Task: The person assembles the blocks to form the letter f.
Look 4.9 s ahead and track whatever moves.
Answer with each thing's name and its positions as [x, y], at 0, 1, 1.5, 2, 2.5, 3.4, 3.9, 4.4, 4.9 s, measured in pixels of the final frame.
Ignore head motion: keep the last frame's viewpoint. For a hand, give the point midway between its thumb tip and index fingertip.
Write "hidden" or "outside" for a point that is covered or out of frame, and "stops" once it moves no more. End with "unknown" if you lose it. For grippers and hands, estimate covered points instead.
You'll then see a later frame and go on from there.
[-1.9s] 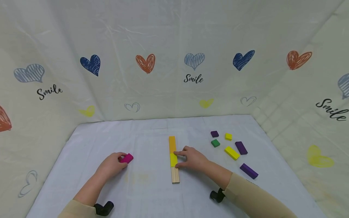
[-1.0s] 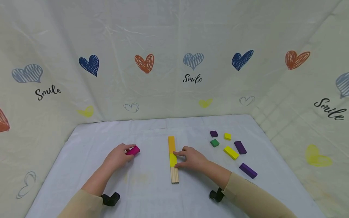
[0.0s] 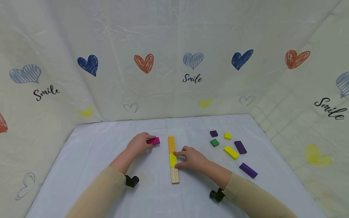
magenta rectangular block: [153, 142] [162, 140] stops
left hand: [158, 142] [167, 141] stops
right hand: [179, 162] [178, 162] [179, 162] [179, 162] [178, 162] [181, 157] [194, 154] [217, 156] [240, 162]

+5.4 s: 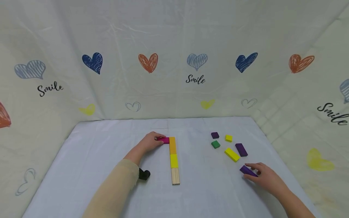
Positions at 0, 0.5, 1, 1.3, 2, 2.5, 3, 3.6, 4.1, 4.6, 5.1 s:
long purple block: [249, 172] [250, 172] [250, 172] [250, 171] [242, 162] [227, 156] [209, 150] [193, 145] [190, 144] stops
right hand: [249, 171] [250, 173] [250, 173] [251, 171] [243, 161] [228, 155] [211, 148] [194, 144] [192, 143] stops

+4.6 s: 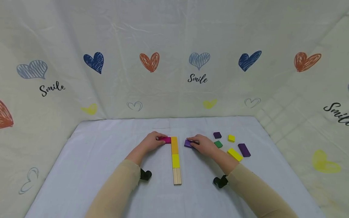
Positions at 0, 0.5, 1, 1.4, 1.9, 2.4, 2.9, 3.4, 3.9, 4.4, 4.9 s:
long purple block: [191, 144] [191, 144] [191, 144] [191, 144] [188, 141] [184, 140] stops
right hand: [193, 143] [193, 143] [193, 145] [193, 144] [190, 142] [186, 140] [185, 141] [185, 141] [191, 139] [210, 143] [233, 150]

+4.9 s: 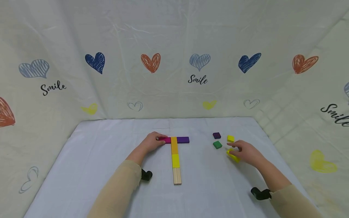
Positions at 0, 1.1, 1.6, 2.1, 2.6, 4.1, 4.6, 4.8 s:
long yellow block: [233, 156] [232, 155] [233, 156] [228, 151] [212, 142] [174, 131] stops
right hand: [233, 150] [234, 154] [234, 151] [231, 146] [215, 137] [178, 126] stops

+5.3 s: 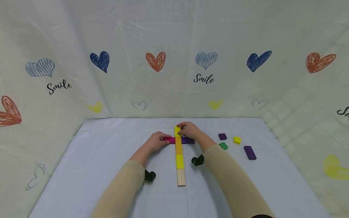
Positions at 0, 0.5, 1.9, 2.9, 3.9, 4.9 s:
long dark purple block: [250, 153] [250, 153] [250, 153] [250, 153] [251, 153] [245, 144]
right hand: [181, 130] [181, 130] [218, 133] [254, 148] [253, 150] [249, 140]

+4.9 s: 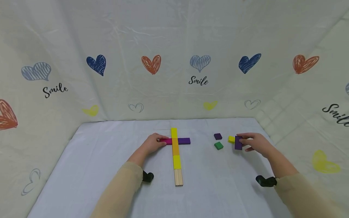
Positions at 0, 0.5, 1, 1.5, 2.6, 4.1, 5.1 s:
long dark purple block: [239, 143] [218, 134] [193, 125] [182, 121] [177, 122] stops
right hand: [242, 139] [222, 130] [199, 121] [187, 117] [183, 120] [183, 122] [190, 121]

